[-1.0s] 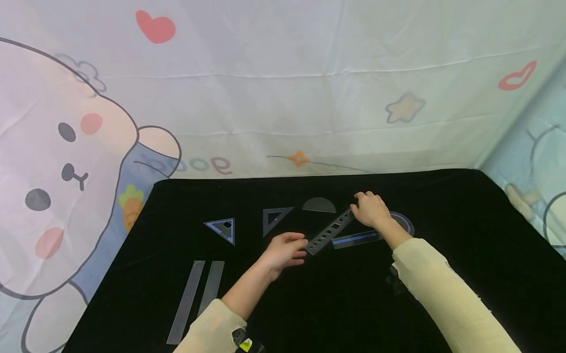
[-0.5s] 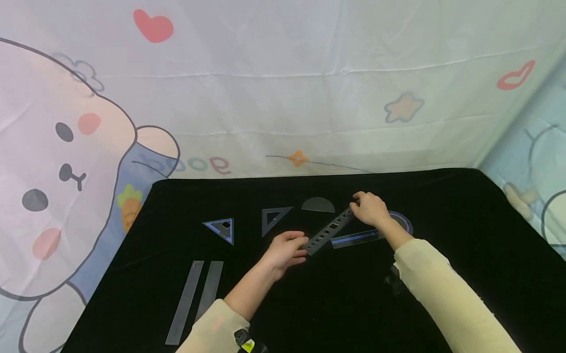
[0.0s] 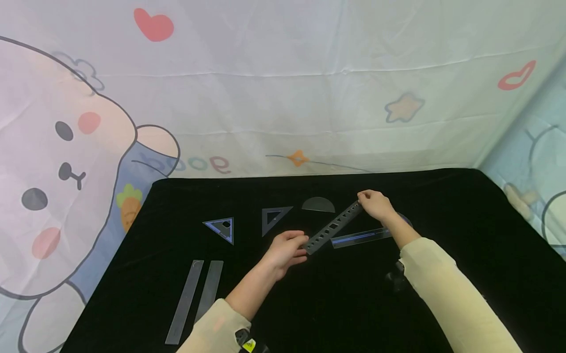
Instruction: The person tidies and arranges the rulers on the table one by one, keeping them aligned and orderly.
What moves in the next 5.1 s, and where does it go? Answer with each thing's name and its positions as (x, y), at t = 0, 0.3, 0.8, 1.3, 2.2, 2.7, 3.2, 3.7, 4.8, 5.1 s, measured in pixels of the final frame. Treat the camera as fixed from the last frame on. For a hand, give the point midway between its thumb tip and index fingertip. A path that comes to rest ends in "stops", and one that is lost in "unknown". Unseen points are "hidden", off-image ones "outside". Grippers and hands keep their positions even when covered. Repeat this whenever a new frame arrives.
clear stencil ruler with shape cutouts: (333, 228) (333, 228) (332, 227) (328, 226) (329, 231) (323, 238) (315, 242) (303, 245) (277, 264) (271, 270)
left hand: (302, 231) (302, 231) (298, 231) (295, 231) (304, 241) (308, 250) (303, 252) (292, 257) (270, 278) (264, 285)
right hand: (353, 193) (357, 191) (354, 194) (350, 194) (345, 193) (336, 196) (327, 198) (314, 205) (289, 219) (283, 224)

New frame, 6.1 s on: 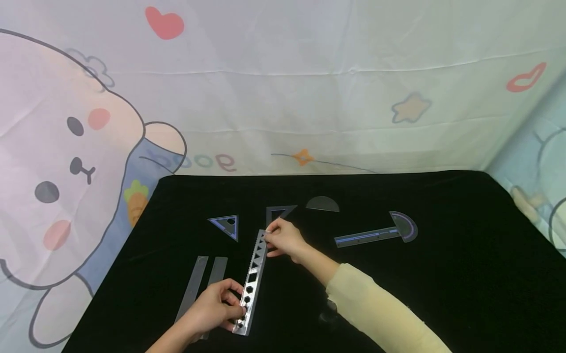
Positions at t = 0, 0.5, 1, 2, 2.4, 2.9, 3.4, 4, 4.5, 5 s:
clear stencil ruler with shape cutouts: (253, 279) (245, 283) (239, 285) (238, 286) (238, 287) (237, 287) (240, 292) stops
left hand: (247, 294) (239, 299) (235, 301) (234, 298) (233, 298) (233, 297) (234, 285) (244, 268) (258, 254) (277, 243)
right hand: (265, 231) (258, 234) (254, 235) (250, 237) (249, 238) (250, 237) (251, 235) (256, 235) (269, 232) (285, 230)

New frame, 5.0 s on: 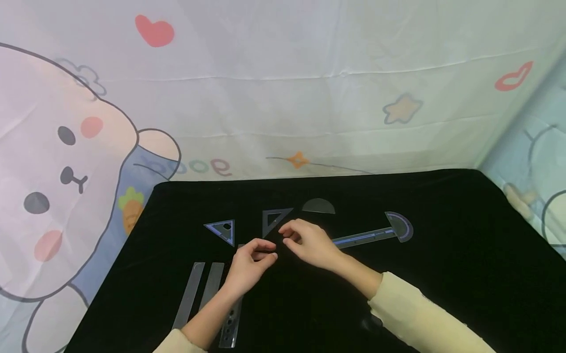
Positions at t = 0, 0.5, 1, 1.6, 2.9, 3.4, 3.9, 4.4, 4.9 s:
left hand: (274, 246) (288, 233) (300, 228) (314, 227) (326, 227) stops
right hand: (281, 233) (306, 224) (330, 217) (354, 213) (375, 212) (378, 212) (382, 215) (386, 214) (383, 217)

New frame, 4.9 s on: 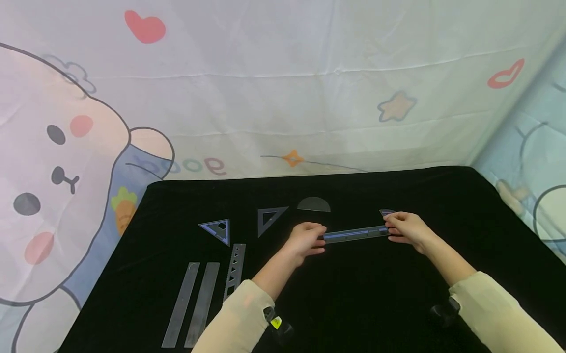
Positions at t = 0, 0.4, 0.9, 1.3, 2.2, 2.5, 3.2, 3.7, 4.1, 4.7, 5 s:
clear ruler with blue stripe: (356, 234) (355, 232) (354, 232) (353, 234) (344, 242) (342, 244) (332, 243) (327, 248) (321, 253) (301, 263) (292, 269)
left hand: (319, 224) (319, 225) (320, 228) (322, 233) (328, 244) (327, 248) (320, 248) (318, 253) (314, 259) (295, 257) (288, 262)
right hand: (378, 215) (375, 212) (374, 212) (371, 209) (355, 207) (352, 206) (338, 212) (331, 215) (322, 219) (302, 227) (294, 232)

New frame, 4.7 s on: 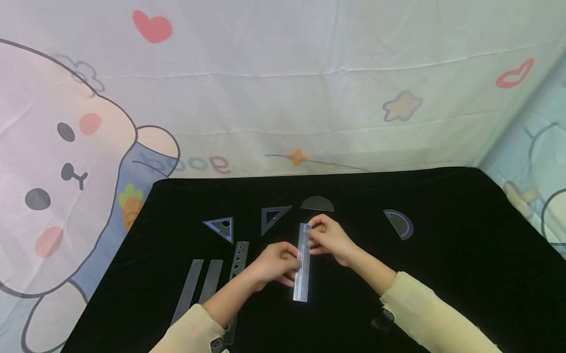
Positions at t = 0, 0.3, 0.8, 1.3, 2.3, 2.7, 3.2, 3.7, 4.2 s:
clear ruler with blue stripe: (303, 261) (295, 267) (284, 276) (272, 285) (260, 295) (257, 295) stops
left hand: (298, 256) (291, 261) (279, 270) (270, 279) (258, 287) (255, 287) stops
right hand: (305, 226) (297, 231) (288, 240) (277, 246) (265, 254) stops

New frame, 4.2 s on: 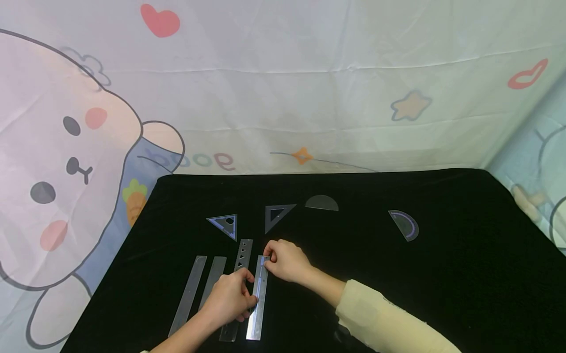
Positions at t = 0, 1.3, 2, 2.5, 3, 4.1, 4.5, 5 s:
left hand: (257, 286) (257, 285) (252, 277) (245, 261) (232, 244) (211, 219) (209, 216) (214, 212)
right hand: (265, 255) (265, 256) (265, 251) (264, 244) (263, 231) (255, 210) (249, 205) (247, 205)

